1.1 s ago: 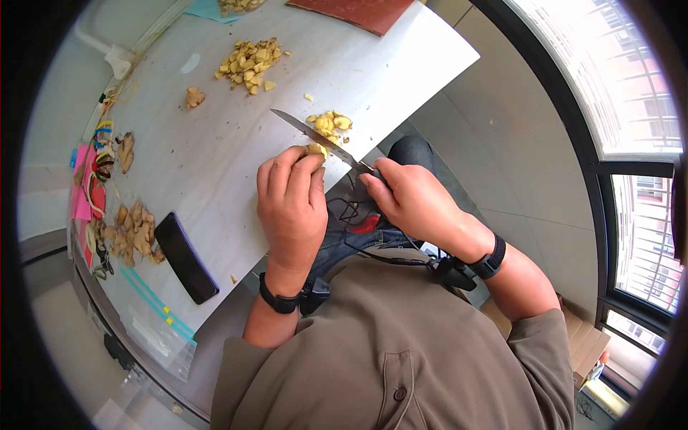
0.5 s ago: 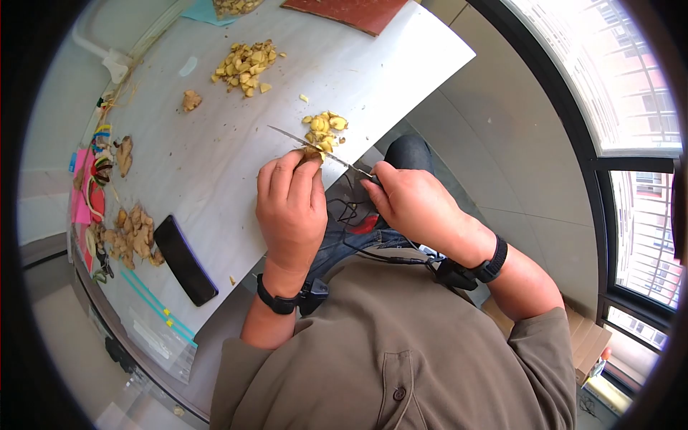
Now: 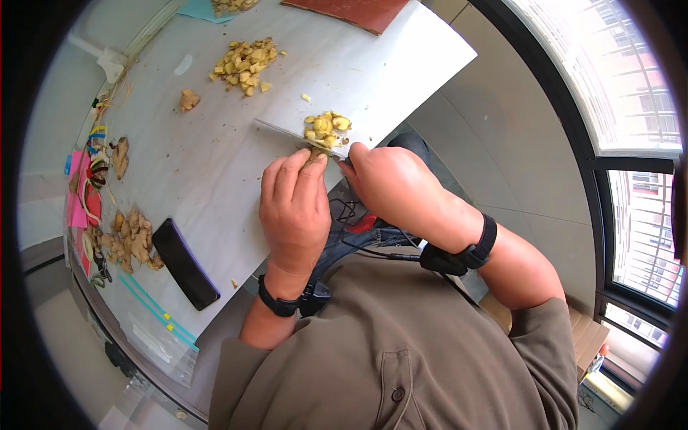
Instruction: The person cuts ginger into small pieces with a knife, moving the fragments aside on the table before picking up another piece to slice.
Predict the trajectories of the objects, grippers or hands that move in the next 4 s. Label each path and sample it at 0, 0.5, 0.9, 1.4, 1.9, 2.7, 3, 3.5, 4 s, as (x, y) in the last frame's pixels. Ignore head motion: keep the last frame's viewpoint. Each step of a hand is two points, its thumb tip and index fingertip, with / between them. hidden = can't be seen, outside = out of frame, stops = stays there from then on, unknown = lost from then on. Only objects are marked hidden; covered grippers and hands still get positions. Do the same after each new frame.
kitchen knife: (312, 143) (328, 148) (332, 157) (323, 153) (311, 148) (331, 152) (334, 155) (322, 143) (320, 124)
right hand: (343, 174)/(368, 174) (365, 186)/(388, 188) (372, 193)/(394, 195) (365, 184)/(390, 185) (348, 182)/(371, 180) (368, 188)/(387, 189) (370, 192)/(391, 195) (353, 173)/(373, 175) (354, 162)/(376, 167)

